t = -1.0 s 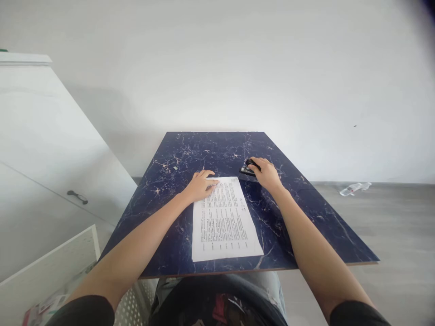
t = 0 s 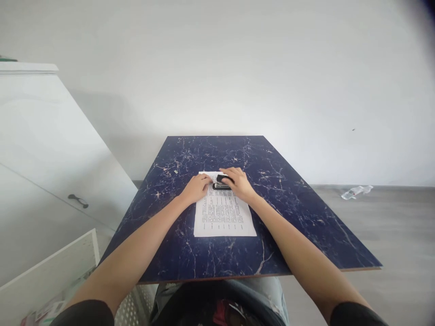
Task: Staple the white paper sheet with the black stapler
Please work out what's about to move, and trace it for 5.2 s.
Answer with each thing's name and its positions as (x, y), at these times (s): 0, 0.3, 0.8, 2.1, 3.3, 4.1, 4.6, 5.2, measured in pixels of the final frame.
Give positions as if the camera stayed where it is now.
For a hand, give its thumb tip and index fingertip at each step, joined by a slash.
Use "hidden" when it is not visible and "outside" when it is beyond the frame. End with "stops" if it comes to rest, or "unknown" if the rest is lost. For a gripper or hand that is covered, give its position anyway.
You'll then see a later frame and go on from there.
left hand: (207, 185)/(213, 184) (206, 183)/(212, 182) (200, 181)/(208, 180) (207, 180)/(210, 183) (192, 168)/(205, 169) (197, 170)/(207, 171) (193, 169)/(200, 170) (203, 169)/(207, 168)
right hand: (227, 175)/(223, 170) (245, 172)/(243, 178) (240, 175)/(241, 181) (230, 188)/(229, 180) (238, 178)/(230, 175) (230, 189)/(220, 186) (234, 178)/(230, 173) (224, 191)/(225, 181)

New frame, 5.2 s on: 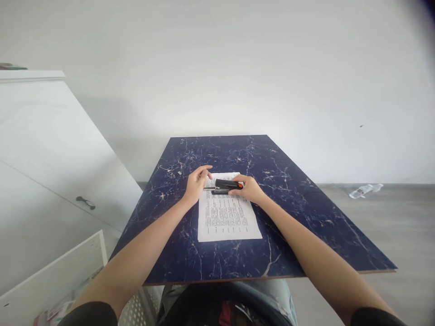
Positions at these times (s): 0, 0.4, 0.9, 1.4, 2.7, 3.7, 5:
small silver staple strip: hidden hidden (246, 166) (271, 173) hidden hidden hidden
left hand: (208, 170)/(211, 168) (229, 191)/(228, 180) (206, 175)/(205, 174) (184, 174)/(186, 169) (205, 171)/(205, 170) (211, 187)/(213, 182) (206, 184)/(210, 184)
right hand: (229, 192)/(230, 182) (229, 189)/(223, 190) (250, 170)/(249, 169) (276, 169)/(276, 169) (249, 173)/(246, 174) (245, 177)/(243, 178) (243, 179)/(241, 181)

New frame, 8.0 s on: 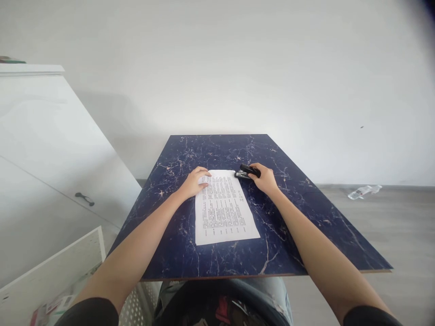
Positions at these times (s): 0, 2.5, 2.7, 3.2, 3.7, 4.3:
white printed paper sheet: (224, 206) (297, 213) stops
black stapler: (248, 172) (288, 189) stops
left hand: (208, 184)/(211, 177) (208, 180)/(211, 181) (211, 183)/(205, 190) (205, 191)/(202, 195) (207, 190)/(203, 195) (207, 187)/(194, 188)
right hand: (251, 174)/(249, 167) (221, 182)/(218, 177) (215, 170)/(220, 183) (210, 185)/(213, 193) (209, 184)/(215, 192) (208, 181)/(215, 189)

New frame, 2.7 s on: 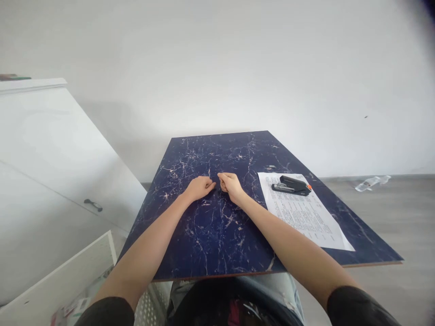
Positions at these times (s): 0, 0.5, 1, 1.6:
left hand: (215, 183)/(209, 190) (209, 191)/(206, 195) (210, 189)/(207, 195) (210, 186)/(198, 188)
right hand: (218, 170)/(223, 182) (213, 185)/(217, 192) (212, 184)/(219, 191) (211, 181)/(218, 188)

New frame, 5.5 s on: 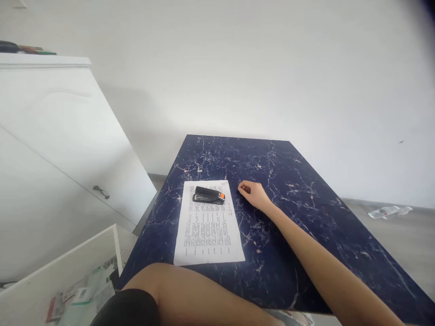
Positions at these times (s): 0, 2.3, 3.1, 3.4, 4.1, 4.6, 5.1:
white printed paper sheet: (208, 222) (208, 222) (238, 237) (233, 238) (237, 240) stops
black stapler: (209, 196) (227, 203) (271, 183) (265, 188) (256, 191) stops
right hand: (240, 189)/(239, 191) (241, 211)/(243, 207) (275, 186)/(271, 177) (270, 191)/(265, 185) (257, 194)/(253, 187) (257, 184)/(256, 190) (257, 184)/(255, 190)

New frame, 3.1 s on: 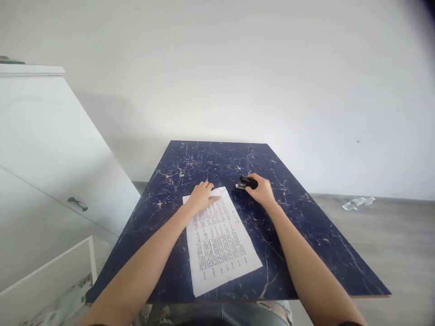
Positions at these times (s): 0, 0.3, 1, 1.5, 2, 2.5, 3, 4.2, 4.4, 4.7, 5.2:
black stapler: (247, 184) (242, 188) (233, 192) (233, 191) (233, 191) (233, 190) (233, 190) (230, 191) stops
left hand: (220, 197)/(215, 189) (219, 198)/(218, 190) (224, 200)/(224, 193) stops
right hand: (250, 187)/(246, 178) (245, 191)/(241, 186) (234, 195)/(230, 188) (233, 185)/(233, 191) (233, 185)/(232, 191) (233, 186)/(232, 191) (233, 185)/(233, 191) (228, 184)/(230, 192) stops

